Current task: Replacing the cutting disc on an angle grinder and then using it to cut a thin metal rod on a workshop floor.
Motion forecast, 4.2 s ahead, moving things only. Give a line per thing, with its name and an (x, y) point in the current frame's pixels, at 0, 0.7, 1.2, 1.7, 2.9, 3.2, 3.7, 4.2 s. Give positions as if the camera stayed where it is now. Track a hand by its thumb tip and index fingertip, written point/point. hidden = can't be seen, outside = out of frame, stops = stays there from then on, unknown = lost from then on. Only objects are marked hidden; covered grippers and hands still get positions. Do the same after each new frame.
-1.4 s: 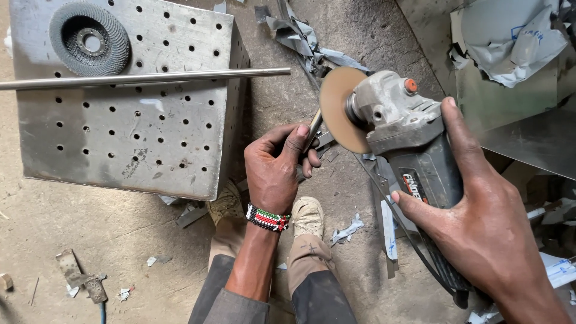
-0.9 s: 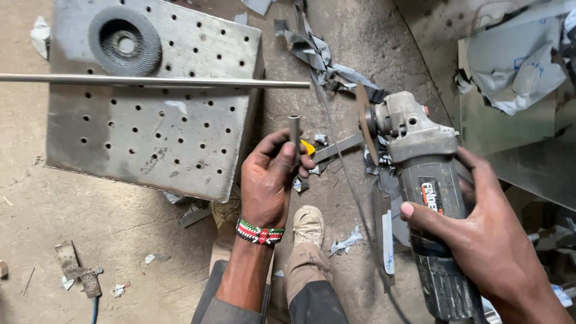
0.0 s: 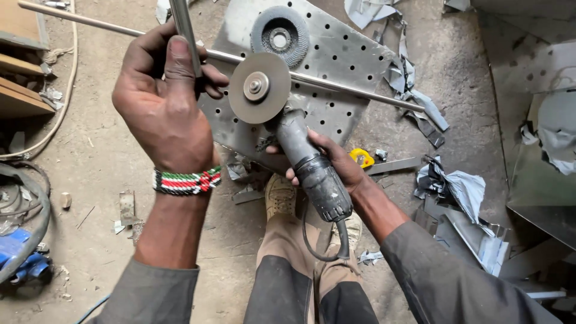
grey angle grinder: (295, 140) (333, 147) (337, 168) (353, 165) stops
short steel tube piece: (185, 34) outside (348, 136) (417, 141) outside hidden hidden hidden
left hand: (181, 35)/(179, 27) (321, 9)/outside (338, 143)/(341, 129) (420, 155)/(405, 130) unknown
right hand: (310, 132)/(277, 133) (357, 224)/(364, 150) (359, 232)/(360, 168) (372, 229)/(375, 181) outside unknown

